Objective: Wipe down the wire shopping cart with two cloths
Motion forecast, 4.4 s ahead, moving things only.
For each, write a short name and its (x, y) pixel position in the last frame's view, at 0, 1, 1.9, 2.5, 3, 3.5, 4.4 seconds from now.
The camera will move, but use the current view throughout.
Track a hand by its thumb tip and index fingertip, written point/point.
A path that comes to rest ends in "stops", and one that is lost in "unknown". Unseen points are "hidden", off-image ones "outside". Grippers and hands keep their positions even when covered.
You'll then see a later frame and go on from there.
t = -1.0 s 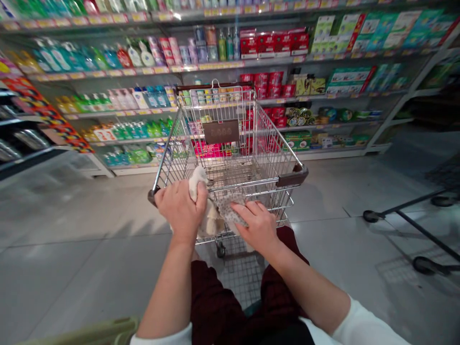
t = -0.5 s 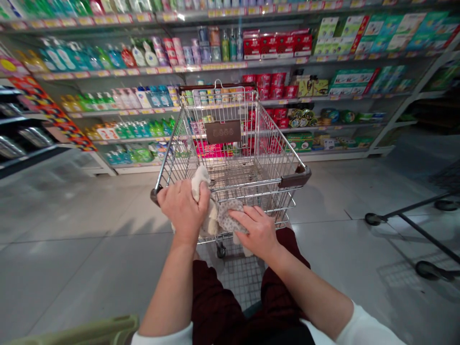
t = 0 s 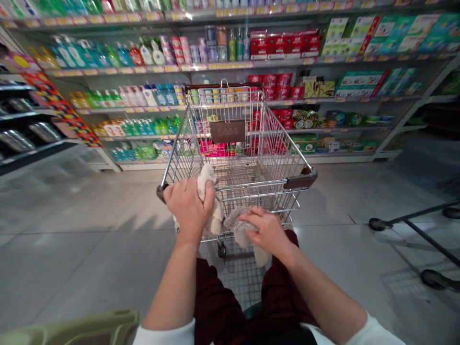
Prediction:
cream polka-dot cloth: (211, 199) (221, 215) (218, 215) (210, 216) (198, 217) (194, 219) (184, 232)
grey dotted cloth: (241, 226) (267, 188) stops
left hand: (209, 184)/(203, 191) (229, 220)/(232, 208) (211, 223)/(216, 211) (203, 222)/(207, 212) (190, 222)/(193, 211) (184, 222)/(185, 212) (174, 223)/(174, 221)
right hand: (248, 228)/(240, 219) (266, 173)/(275, 180) stops

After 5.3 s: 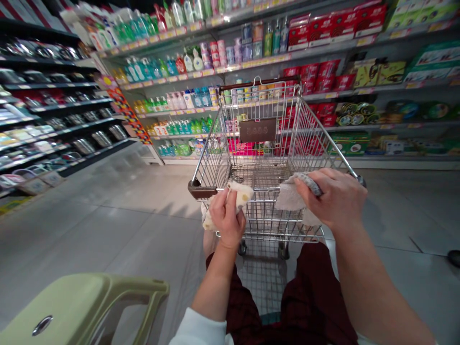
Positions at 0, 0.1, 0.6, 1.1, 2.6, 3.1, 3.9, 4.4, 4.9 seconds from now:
wire shopping cart: (261, 169) (261, 169) (262, 168) (262, 167) (251, 172) (253, 172) (255, 171) (258, 170) (259, 168)
cream polka-dot cloth: (231, 199) (231, 208) (232, 191) (229, 194) (194, 208) stops
grey dotted cloth: (293, 194) (293, 194) (294, 194) (294, 193) (255, 207) (255, 208) (278, 212) (285, 211) (322, 220)
left hand: (236, 207)/(235, 192) (243, 213)/(246, 202) (239, 194)/(240, 180) (214, 196)/(217, 180) (246, 174)/(240, 186) (243, 175)/(238, 187) (241, 175)/(237, 188) (240, 176)/(235, 189) (240, 176)/(234, 191)
right hand: (297, 180)/(305, 185) (297, 180)/(305, 185) (297, 180)/(306, 185) (297, 179)/(307, 184) (266, 218)/(250, 210) (263, 213)/(248, 207) (290, 219)/(276, 210) (300, 221)/(287, 212) (331, 225)/(325, 217)

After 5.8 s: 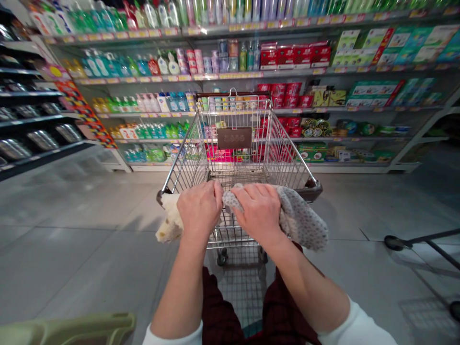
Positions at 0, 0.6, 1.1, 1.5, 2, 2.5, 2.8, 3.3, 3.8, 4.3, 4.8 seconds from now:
wire shopping cart: (236, 173) (236, 174) (240, 173) (236, 173) (243, 169) (242, 161) (239, 166) (235, 168) (221, 164) (222, 162) (220, 166)
cream polka-dot cloth: (170, 219) (163, 219) (186, 206) (182, 206) (216, 212) (245, 188) (229, 174) (233, 178) (196, 167) (202, 167) (207, 176)
grey dotted cloth: (293, 213) (289, 206) (297, 203) (300, 201) (318, 187) (312, 191) (309, 188) (334, 178) (332, 163) (334, 163) (343, 166)
left hand: (219, 183)/(215, 195) (208, 187)/(203, 200) (149, 175)/(165, 189) (194, 157)/(190, 178) (218, 166)/(211, 184) (240, 144)/(240, 157) (229, 138)/(228, 149) (230, 133)/(226, 145) (199, 131)/(199, 141) (200, 133)/(200, 142) (202, 137)/(200, 147)
right hand: (233, 203)/(234, 193) (232, 205)/(237, 194) (244, 201)/(246, 191) (252, 195)/(256, 190) (282, 184)/(284, 186) (307, 171)/(305, 181) (297, 179)/(303, 183) (322, 167)/(328, 171) (329, 157)/(330, 160) (331, 154)/(331, 157) (341, 155)/(340, 161)

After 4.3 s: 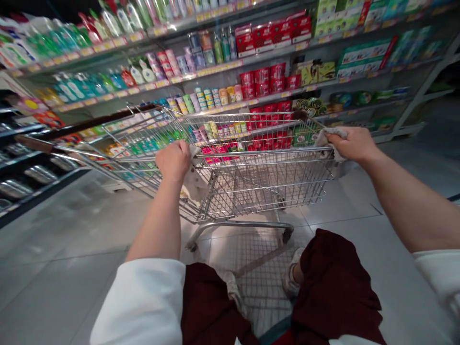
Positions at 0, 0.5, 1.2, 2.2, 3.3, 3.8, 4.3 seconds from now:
wire shopping cart: (212, 169) (210, 175) (215, 181) (211, 181) (223, 181) stops
cream polka-dot cloth: (192, 178) (197, 188) (197, 194) (248, 196) (245, 196) stops
grey dotted cloth: (332, 146) (342, 148) (361, 156) (352, 165) (368, 161) (345, 202) (343, 205)
left hand: (181, 143)/(184, 152) (182, 148)/(184, 158) (176, 156)/(180, 163) (244, 158)/(240, 166) (238, 164)/(236, 173) stops
right hand: (327, 137)/(328, 140) (338, 137)/(338, 143) (353, 140)/(357, 151) (275, 181)/(271, 162) (343, 172)/(338, 161) (344, 210)/(337, 203) (346, 201)/(340, 198)

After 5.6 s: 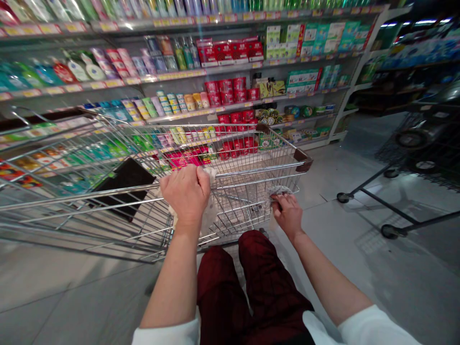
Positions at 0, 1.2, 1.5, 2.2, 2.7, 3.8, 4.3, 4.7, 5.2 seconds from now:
wire shopping cart: (185, 189) (185, 191) (186, 190) (187, 190) (188, 190) (180, 189) (178, 191) (175, 192) (173, 192)
cream polka-dot cloth: (208, 201) (207, 204) (208, 203) (208, 203) (208, 203) (185, 208) stops
grey dotted cloth: (279, 196) (266, 200) (255, 209) (251, 208) (243, 213) (238, 218) (216, 219) (221, 217) (214, 226)
left hand: (199, 171)/(200, 180) (199, 172)/(200, 179) (199, 172)/(200, 180) (200, 171)/(201, 180) (200, 171)/(201, 181) (173, 174)/(177, 184) stops
right hand: (277, 203)/(271, 199) (267, 202)/(262, 200) (258, 199)/(252, 197) (251, 208)/(246, 206) (241, 207)/(235, 204) (237, 215)/(232, 214) (216, 205)/(211, 199) (222, 215)/(216, 211) (217, 219)/(212, 217)

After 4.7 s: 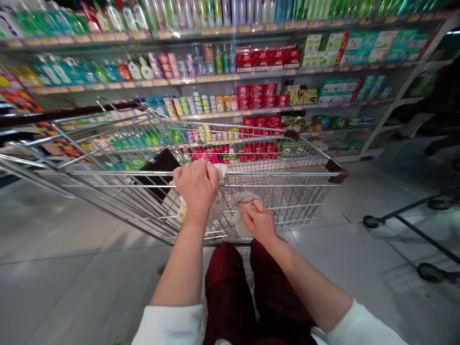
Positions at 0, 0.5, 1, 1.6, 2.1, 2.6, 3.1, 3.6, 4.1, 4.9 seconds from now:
cream polka-dot cloth: (215, 196) (215, 194) (215, 191) (215, 196) (177, 215) (206, 199) (210, 189) (253, 206) (252, 200) (247, 208)
grey dotted cloth: (243, 211) (235, 218) (228, 222) (236, 199) (252, 195) (269, 187) (288, 185) stops
left hand: (208, 164)/(210, 173) (209, 164)/(211, 172) (210, 164)/(211, 172) (211, 163)/(212, 172) (157, 161)/(161, 174) (187, 160)/(190, 170) (194, 171)/(193, 173) (255, 202)/(258, 198) (240, 186)/(240, 182) (242, 205)/(246, 201)
right hand: (244, 209)/(238, 204) (238, 212)/(233, 210) (231, 216)/(227, 215) (236, 162)/(240, 172) (252, 164)/(254, 171) (270, 155)/(271, 166) (295, 152)/(293, 163) stops

